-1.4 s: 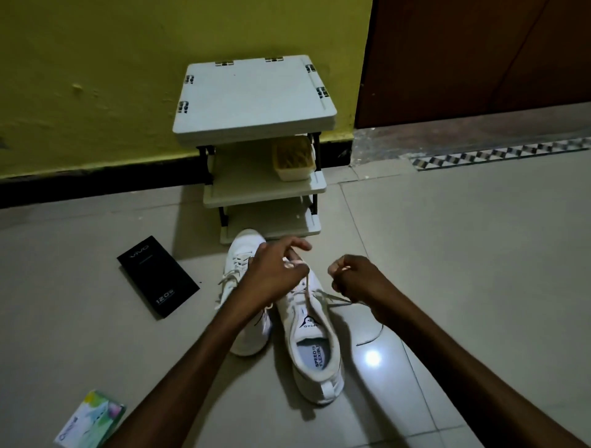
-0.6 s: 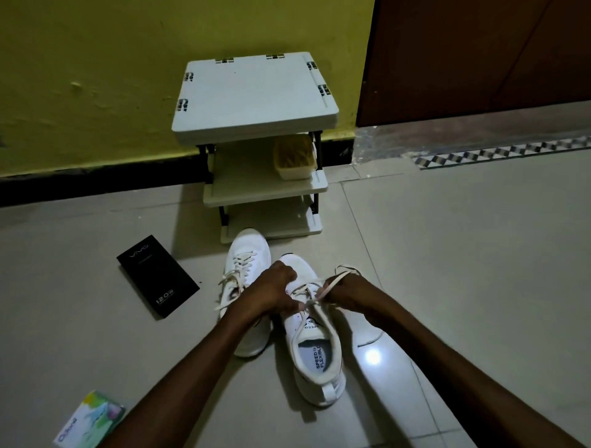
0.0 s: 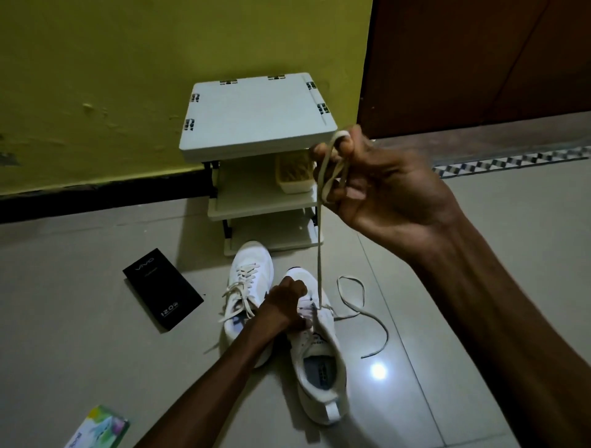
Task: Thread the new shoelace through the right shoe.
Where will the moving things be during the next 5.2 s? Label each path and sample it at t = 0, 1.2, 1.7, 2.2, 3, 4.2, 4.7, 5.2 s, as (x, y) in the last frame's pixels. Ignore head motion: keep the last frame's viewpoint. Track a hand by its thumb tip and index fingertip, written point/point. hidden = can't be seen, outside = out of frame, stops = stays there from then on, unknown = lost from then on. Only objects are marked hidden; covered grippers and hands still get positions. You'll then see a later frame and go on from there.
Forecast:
white shoelace: (320, 249) (346, 323) (347, 314) (329, 310) (318, 309) (290, 284) (299, 311) (303, 291)
left hand: (310, 321)/(305, 292) (303, 307)/(309, 301) (305, 302)/(311, 303) (318, 316)/(296, 297) (292, 319)/(285, 297) (268, 208)/(252, 191) (286, 276)/(290, 283) (293, 227)/(294, 248)
right hand: (343, 150)/(346, 149) (372, 398)/(364, 394) (379, 326)/(378, 327) (314, 283)/(316, 287) (303, 311)/(309, 313) (309, 322)/(314, 323) (309, 320)/(316, 323) (315, 323)/(321, 324)

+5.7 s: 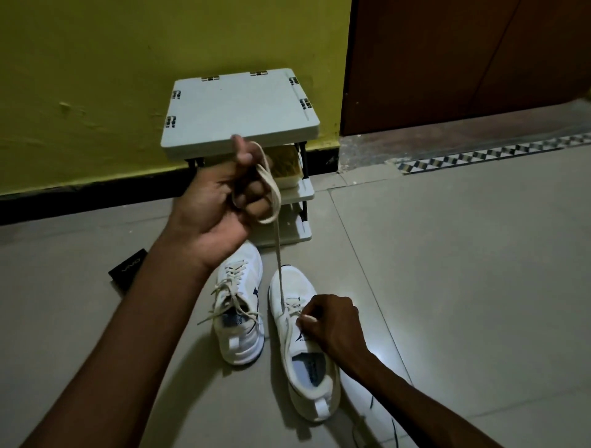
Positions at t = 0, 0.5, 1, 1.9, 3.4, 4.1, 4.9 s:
white shoelace: (279, 249) (305, 299) (303, 301) (307, 300) (306, 311) (316, 302) (320, 314)
left hand: (259, 148)/(256, 155) (284, 226)/(296, 259) (282, 229)/(294, 242) (295, 280)/(300, 290) (301, 312)/(305, 321) (304, 319)/(305, 321) (301, 299)/(291, 305)
right hand: (300, 318)/(305, 319) (309, 287)/(307, 293) (286, 276)/(288, 276) (300, 276)/(299, 282) (313, 322)/(311, 318) (326, 268)/(324, 275) (314, 308)/(321, 319)

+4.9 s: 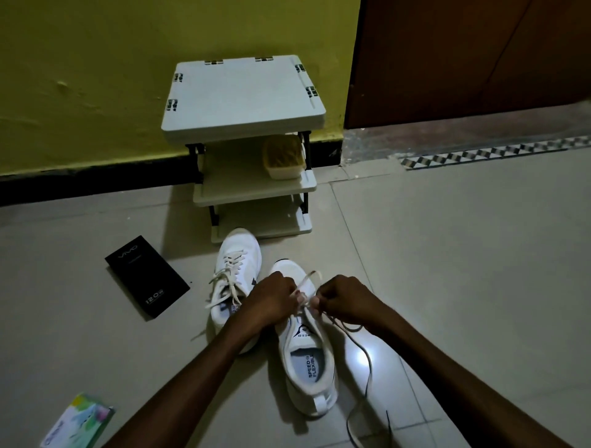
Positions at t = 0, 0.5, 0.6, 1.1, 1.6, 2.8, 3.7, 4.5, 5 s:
white shoelace: (319, 307) (308, 282) (309, 284) (336, 328) (325, 303) (330, 290) (317, 287) (318, 301) (322, 303)
left hand: (300, 291)/(290, 297) (295, 311)/(291, 300) (295, 307)/(294, 294) (296, 295)/(301, 291) (311, 302)/(313, 290) (288, 259)/(273, 242) (293, 313)/(301, 306) (303, 314)/(290, 295) (287, 316)/(289, 293)
right hand: (313, 300)/(320, 311) (319, 236)/(317, 237) (314, 233)/(317, 245) (366, 351)/(366, 349) (322, 281)/(329, 295) (329, 284)/(336, 299) (328, 293)/(322, 288) (300, 305)/(304, 302) (304, 304)/(317, 302)

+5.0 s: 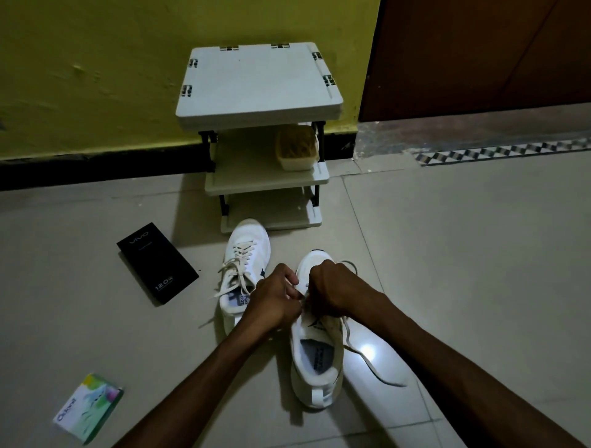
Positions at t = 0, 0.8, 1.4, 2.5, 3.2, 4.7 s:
white shoelace: (331, 297) (326, 300) (298, 283) (301, 258) (307, 294) (306, 293)
left hand: (295, 308)/(298, 286) (294, 300)/(307, 298) (276, 246)/(274, 226) (292, 170)/(281, 201) (290, 275)/(307, 271) (277, 287)/(288, 291)
right hand: (312, 297)/(326, 296) (315, 304)/(326, 309) (306, 305)/(310, 317) (301, 315)/(306, 316) (312, 328)/(324, 317) (312, 314)/(323, 314)

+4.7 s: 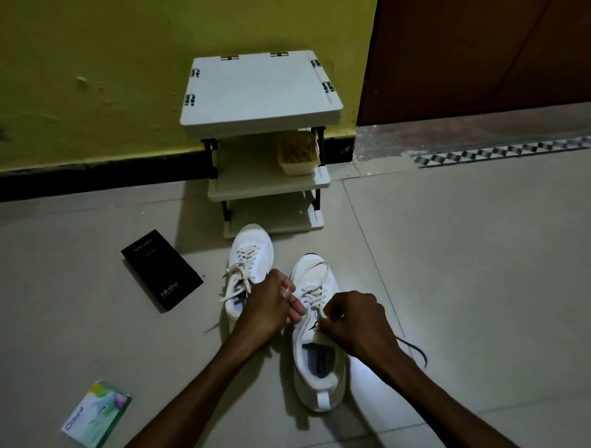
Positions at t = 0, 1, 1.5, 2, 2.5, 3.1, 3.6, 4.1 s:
white shoelace: (311, 296) (327, 307) (324, 300) (318, 293) (311, 292) (315, 295) stops
left hand: (282, 290)/(293, 294) (322, 304)/(329, 262) (321, 310)/(320, 260) (325, 298)/(305, 265) (325, 305)/(293, 269) (315, 306)/(305, 266) (322, 318)/(316, 266) (320, 310)/(311, 289)
right hand: (318, 317)/(329, 316) (335, 315)/(330, 315) (337, 310)/(324, 310) (331, 311)/(324, 307) (331, 309)/(325, 307) (324, 314)/(324, 312) (328, 316)/(327, 312) (328, 321)/(326, 314)

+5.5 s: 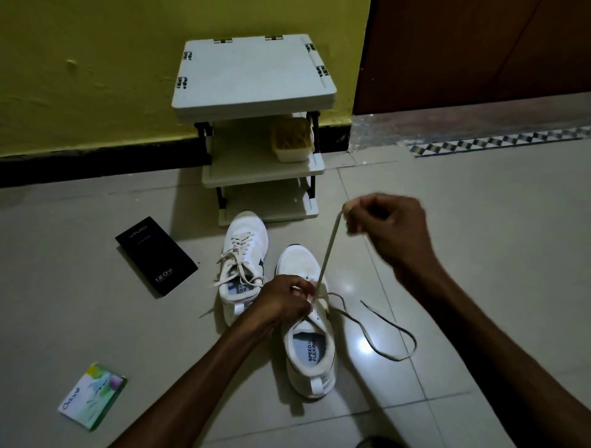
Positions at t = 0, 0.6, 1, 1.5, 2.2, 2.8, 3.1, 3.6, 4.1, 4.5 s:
white shoelace: (325, 288) (322, 295) (331, 298) (320, 271) (337, 307) (336, 300) (320, 276) (311, 259) (319, 271) (317, 280)
left hand: (312, 312)/(320, 295) (302, 293)/(316, 277) (309, 334)/(317, 285) (310, 339)/(319, 286) (308, 302)/(300, 275) (315, 281)/(316, 269) (319, 250)/(325, 249) (304, 212)/(316, 218) (308, 254)/(301, 241) (294, 269)/(307, 269)
right hand: (351, 204)/(346, 210) (325, 304)/(336, 314) (328, 276)/(323, 289) (339, 211)/(340, 213) (338, 308)/(350, 320) (318, 264)/(327, 279) (329, 250)/(332, 263) (361, 294)/(357, 296) (330, 269)/(324, 269) (330, 266)/(340, 259)

